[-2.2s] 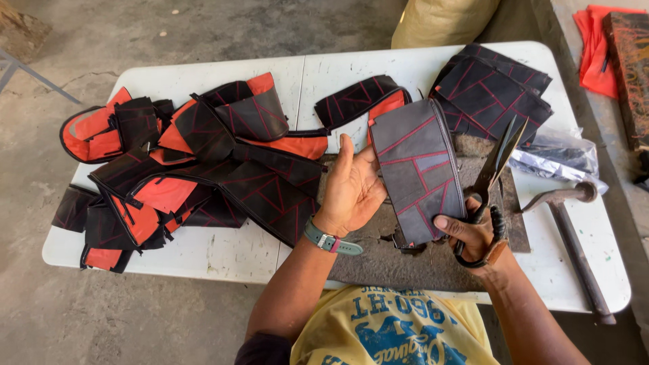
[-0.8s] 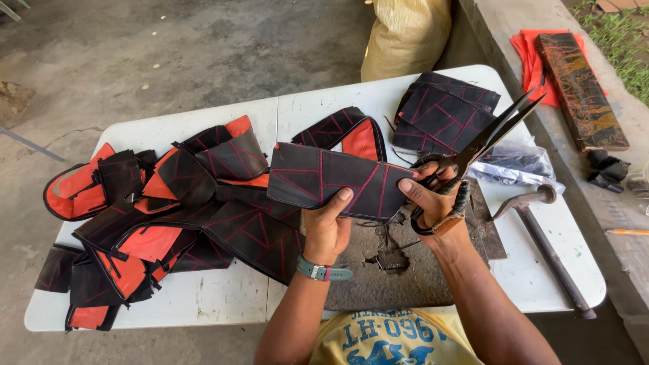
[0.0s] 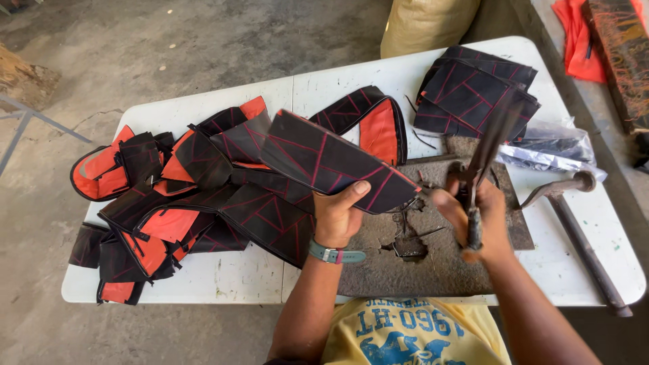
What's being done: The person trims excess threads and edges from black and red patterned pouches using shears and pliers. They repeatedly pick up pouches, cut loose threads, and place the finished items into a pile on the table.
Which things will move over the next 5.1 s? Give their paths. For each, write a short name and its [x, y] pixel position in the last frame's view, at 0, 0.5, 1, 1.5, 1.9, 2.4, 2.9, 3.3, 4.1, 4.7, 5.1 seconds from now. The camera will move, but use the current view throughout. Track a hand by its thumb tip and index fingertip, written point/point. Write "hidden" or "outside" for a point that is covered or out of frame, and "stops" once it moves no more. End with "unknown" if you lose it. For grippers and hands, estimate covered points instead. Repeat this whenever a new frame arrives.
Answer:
large metal shears: [475, 177] [431, 215] [431, 221] [429, 226] [426, 224] [425, 229] [439, 227] [447, 233] [442, 239] [442, 234] [433, 214]
black pouch with red stitching: [335, 164] [306, 175] [300, 174] [298, 176] [308, 179] [314, 181] [333, 167] [344, 169] [475, 84] [456, 100] [456, 100]
black and orange zippered pouch strip: [367, 117] [367, 117] [367, 117] [367, 117] [367, 117] [367, 117] [367, 117] [367, 117] [367, 117] [350, 119] [338, 127]
left hand: [364, 184]/[350, 160] [349, 197]/[335, 173] [341, 198]/[327, 175] [340, 199]/[325, 174] [346, 204]/[334, 177] [352, 206]/[339, 177] [352, 196]/[345, 177] [352, 199]/[349, 179] [327, 140]/[315, 126] [314, 154]/[306, 149] [297, 165]/[301, 156]
right hand: [431, 199]/[453, 196] [433, 232]/[461, 214] [432, 239]/[458, 224] [436, 244]/[458, 237] [436, 241]/[454, 231] [435, 237]/[455, 240] [453, 245]/[466, 236] [456, 258]/[465, 232] [501, 105]/[553, 74] [463, 269]/[474, 234] [433, 253]/[438, 239]

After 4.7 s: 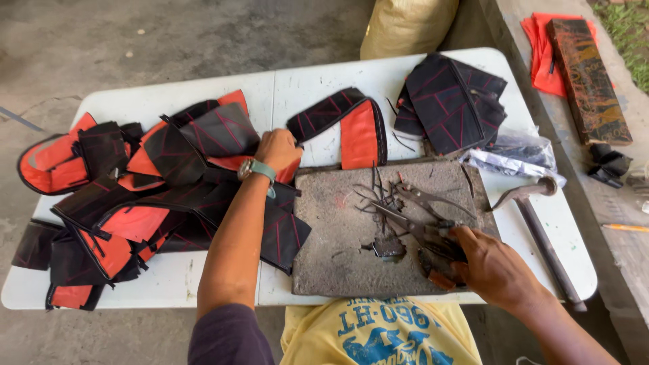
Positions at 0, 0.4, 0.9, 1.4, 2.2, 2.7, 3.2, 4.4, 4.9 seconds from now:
large metal shears: [426, 235] [420, 215] [365, 207] [419, 240] [375, 235] [373, 240] [374, 239] [429, 240] [431, 235]
black and orange zippered pouch strip: [343, 120] [337, 126] [327, 131] [334, 152] [332, 147] [332, 145] [333, 144] [329, 141] [346, 109]
left hand: [300, 154]/[292, 148] [282, 164]/[286, 155] [286, 164]/[287, 156] [316, 207]/[333, 200] [322, 218]/[329, 185] [319, 212]/[330, 181] [321, 212]/[332, 183] [316, 174]/[334, 162] [333, 124]/[336, 118]
right hand: [445, 269]/[454, 236] [418, 254]/[422, 240] [361, 220]/[369, 234] [426, 260]/[434, 268] [379, 240]/[390, 260] [379, 246]/[380, 267] [373, 240]/[381, 261] [444, 263]/[459, 250] [448, 264]/[461, 245]

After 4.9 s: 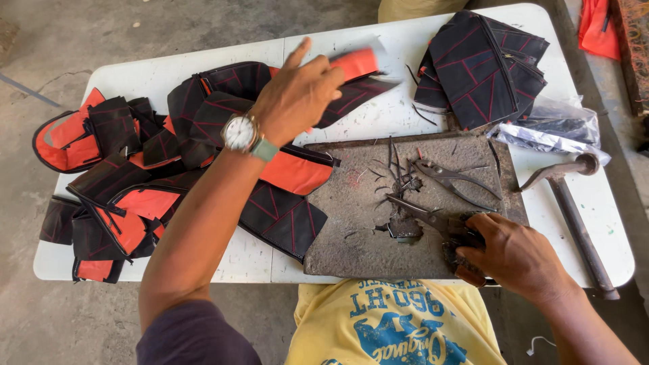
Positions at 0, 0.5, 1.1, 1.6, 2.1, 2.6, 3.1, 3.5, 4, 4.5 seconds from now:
black pouch with red stitching: [473, 71] [473, 71] [473, 71] [473, 71] [445, 89] [455, 71] [434, 55] [439, 58] [453, 23] [453, 23]
black and orange zippered pouch strip: [347, 83] [375, 227] [382, 222] [382, 225] [383, 244] stops
stack of black pouches: [483, 71] [483, 71] [483, 71] [471, 61] [453, 70] [463, 59] [461, 39] [465, 43] [485, 16] [485, 16]
clear plastic bag of black parts: [551, 129] [551, 129] [526, 114] [536, 121] stops
left hand: [332, 101]/[336, 94] [336, 229]/[343, 212] [272, 139]/[278, 129] [278, 142]/[278, 120] [427, 114]/[411, 113] [449, 87]/[414, 86] [437, 66]/[408, 64] [417, 65]/[405, 50] [375, 96]/[376, 86] [324, 181]/[333, 157]
right hand: [459, 251]/[474, 231] [510, 156]/[512, 148] [550, 118]/[526, 95] [472, 110]/[520, 41] [502, 81]/[525, 45] [497, 48]/[528, 25] [495, 54]/[517, 47] [505, 41]/[516, 45] [508, 115]/[500, 102] [512, 118]/[503, 113]

